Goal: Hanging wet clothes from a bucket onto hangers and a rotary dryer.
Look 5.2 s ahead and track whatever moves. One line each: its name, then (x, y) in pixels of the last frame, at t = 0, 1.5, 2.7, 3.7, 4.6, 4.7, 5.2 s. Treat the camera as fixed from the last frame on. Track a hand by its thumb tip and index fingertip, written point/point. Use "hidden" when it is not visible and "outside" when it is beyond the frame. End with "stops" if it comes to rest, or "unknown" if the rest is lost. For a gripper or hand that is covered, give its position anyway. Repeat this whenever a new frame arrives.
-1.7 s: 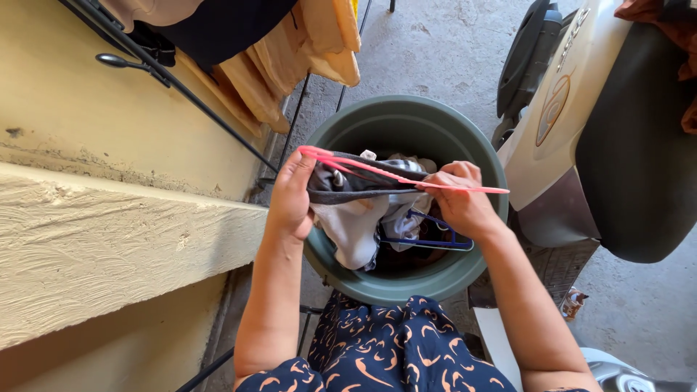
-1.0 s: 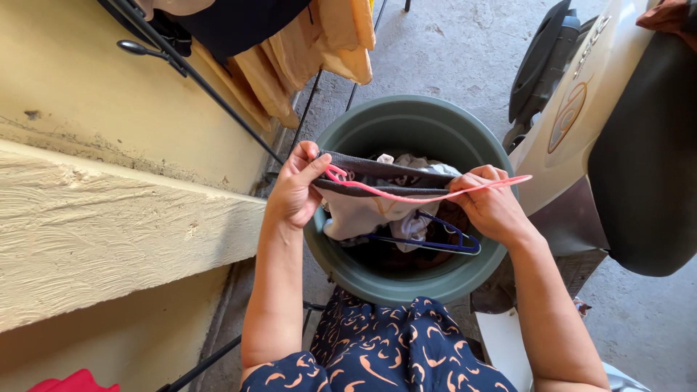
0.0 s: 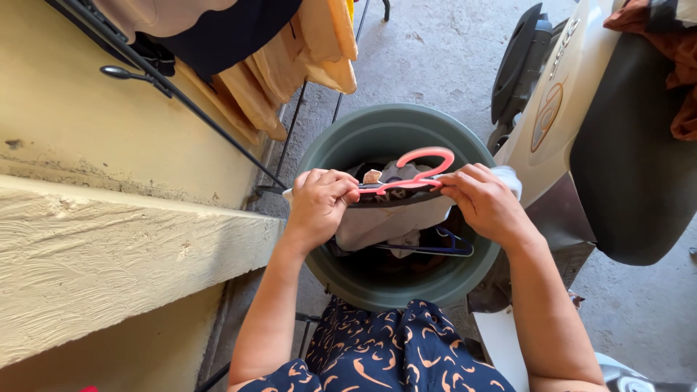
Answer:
pink plastic hanger: (401, 182) (265, 237) (165, 362) outside outside outside hidden
light gray sweatshirt with dark collar: (390, 216) (322, 256) (258, 328) outside outside outside outside
left hand: (358, 193)/(354, 194) (206, 297)/(204, 288) (166, 381)/(159, 374) outside outside outside outside
right hand: (444, 189)/(443, 180) (370, 175)/(359, 169) (301, 233)/(294, 220) (229, 350)/(213, 343) outside outside outside

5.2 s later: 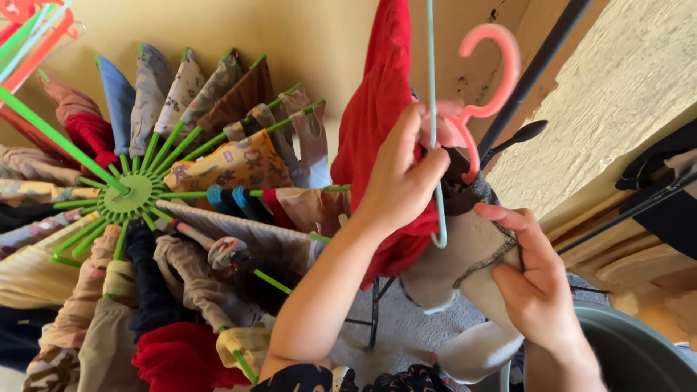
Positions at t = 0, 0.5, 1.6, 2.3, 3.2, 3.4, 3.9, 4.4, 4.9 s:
pink plastic hanger: (460, 122) (485, 81) outside outside hidden hidden hidden hidden hidden
light gray sweatshirt with dark collar: (463, 250) (443, 202) (370, 124) (373, 137) (251, 175) (251, 175) (251, 175) hidden hidden
gray pants with dark elastic waistband: hidden hidden hidden hidden (520, 369) (520, 369) (520, 369) (520, 369) (498, 385)
light blue wire hanger: (432, 120) (310, 125) (343, 117) (320, 113) hidden hidden hidden hidden hidden
red garment: (376, 142) (341, 171) (331, 152) (327, 142) (335, 268) (335, 268) (335, 268) hidden hidden
left hand: (451, 148)/(437, 111) (325, 155)/(329, 114) (343, 135)/(334, 104) (366, 207)/(328, 165) (485, 286)/(493, 261) (519, 296)/(529, 275) (572, 344)/(587, 339) (553, 389)/(564, 387) (499, 376)/(518, 375)
right hand: (501, 272)/(482, 214) (481, 246)/(464, 204) (393, 138)/(376, 67) (403, 203)/(408, 134) (595, 343)/(605, 305) (645, 381)/(663, 347) outside outside outside

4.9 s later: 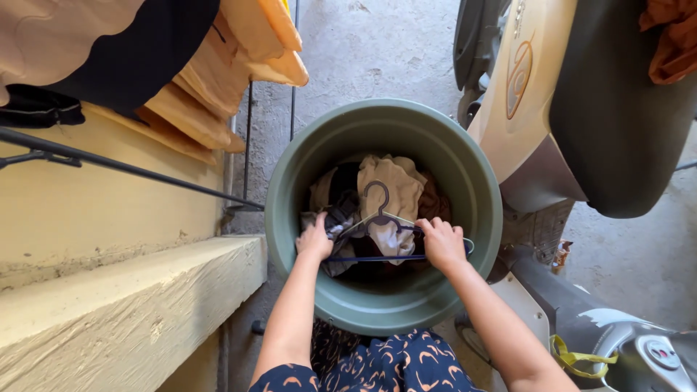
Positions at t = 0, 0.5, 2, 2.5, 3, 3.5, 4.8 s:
dark blue plastic hanger: (383, 234) (394, 230) (474, 127) (476, 127) (328, 176) (323, 195) (360, 224)
gray pants with dark elastic waistband: (335, 226) (332, 226) (321, 217) (321, 232) (332, 246) (353, 251) (335, 226)
pale mint wire hanger: (390, 234) (381, 242) outside stops
left hand: (327, 236)/(323, 212) (318, 243)/(311, 228) (293, 220)/(289, 213) (306, 240)/(311, 237) (295, 235)/(295, 239) (331, 255)/(322, 240) (278, 218)/(282, 221)
right hand: (428, 237)/(419, 222) (437, 221)/(435, 215) (415, 210)/(418, 206) (393, 215)/(395, 212) (373, 219)/(369, 215) (383, 220)/(375, 216) (393, 238)/(391, 234)

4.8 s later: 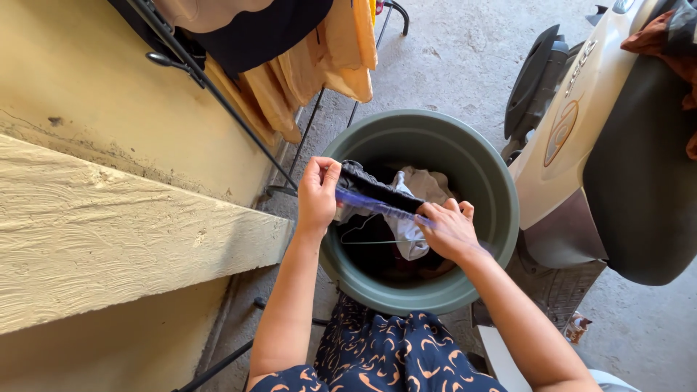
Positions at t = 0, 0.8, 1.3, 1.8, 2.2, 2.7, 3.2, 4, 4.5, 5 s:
dark blue plastic hanger: (392, 210) (404, 187) (413, 187) (389, 176) (385, 171) (399, 193) (406, 188) (417, 185) (419, 185) (415, 172)
gray pants with dark elastic waistband: (376, 193) (383, 200) (388, 206) (393, 202) (384, 200) (369, 211) (370, 212) (383, 183) (385, 181) (377, 174)
left hand: (337, 163)/(338, 168) (359, 175)/(358, 181) (350, 191)/(352, 165) (356, 195)/(358, 201) (358, 200)/(361, 206) (353, 188)/(342, 188) (350, 192)/(338, 196) (341, 194)/(335, 192) (351, 193)/(339, 190) (347, 197)/(334, 196)
right hand: (423, 218)/(422, 216) (422, 191)/(419, 188) (449, 196)/(445, 194) (430, 188)/(437, 174) (409, 185)/(410, 163) (388, 192)/(377, 186) (394, 192)/(385, 188) (379, 206)/(378, 200) (367, 209)/(386, 210) (368, 204)/(390, 205)

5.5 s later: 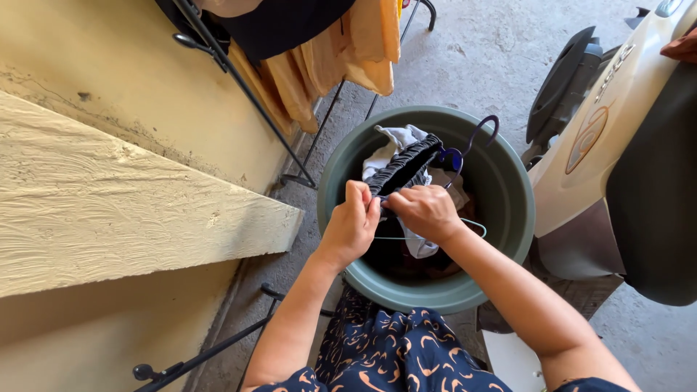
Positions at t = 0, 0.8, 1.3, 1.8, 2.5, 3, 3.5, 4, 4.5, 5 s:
dark blue plastic hanger: (438, 169) (445, 189) (427, 198) (423, 157) (368, 168) (285, 235) outside outside hidden hidden
gray pants with dark elastic waistband: (399, 169) (386, 208) (395, 210) (390, 203) (379, 219) (331, 242) (246, 318) outside outside outside
left hand: (379, 199)/(364, 195) (374, 193)/(365, 185) (372, 208)/(371, 194) (324, 171)/(319, 162) (286, 194)/(294, 190) (245, 252)/(236, 256) outside outside outside outside
right hand: (386, 204)/(400, 206) (395, 211)/(401, 206) (428, 194)/(439, 187) (453, 184)/(456, 175) (435, 178)/(430, 161) (377, 205)/(379, 185) (279, 257)/(277, 239) (75, 390)/(51, 390) outside outside

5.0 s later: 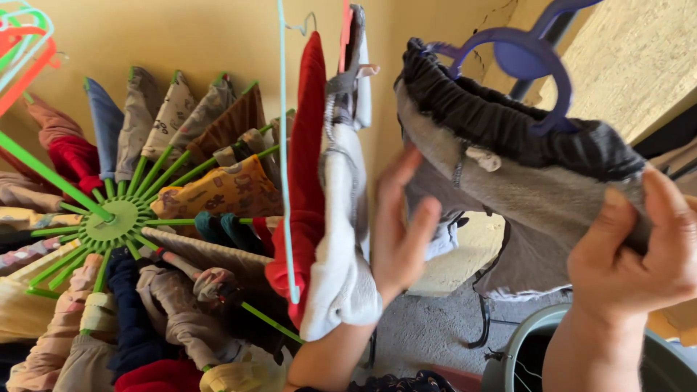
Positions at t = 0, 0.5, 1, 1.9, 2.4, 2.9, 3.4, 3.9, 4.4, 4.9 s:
pink plastic hanger: (346, 33) (369, 18) (362, 15) outside (307, 26) (307, 26) hidden hidden hidden hidden
light gray sweatshirt with dark collar: (343, 218) (320, 207) (317, 200) (302, 207) (307, 209) (307, 209) (307, 209) (307, 209) hidden hidden
dark blue plastic hanger: (516, 59) (463, 28) (437, 5) (381, 20) (345, 37) (345, 37) hidden hidden hidden hidden
gray pants with dark elastic waistband: (506, 174) (485, 150) (468, 139) (413, 162) (399, 160) (399, 160) (399, 160) (399, 160) hidden hidden
red garment: (302, 196) (275, 217) (275, 214) (264, 220) (268, 238) (268, 238) (268, 238) (268, 238) hidden hidden
left hand: (431, 204)/(421, 153) (428, 231)/(393, 169) (394, 204)/(367, 143) (374, 193)/(345, 135) (390, 244)/(374, 175) (479, 303)/(495, 240) (507, 283)/(519, 249) (609, 304)/(623, 279) (615, 350)/(623, 344) (555, 390)/(557, 377)
right hand: (617, 190)/(650, 172) (580, 167)/(598, 129) (544, 126)/(565, 87) (443, 187)/(460, 137) (481, 220)/(454, 152) (562, 259)/(506, 203) outside/(691, 325) outside outside outside

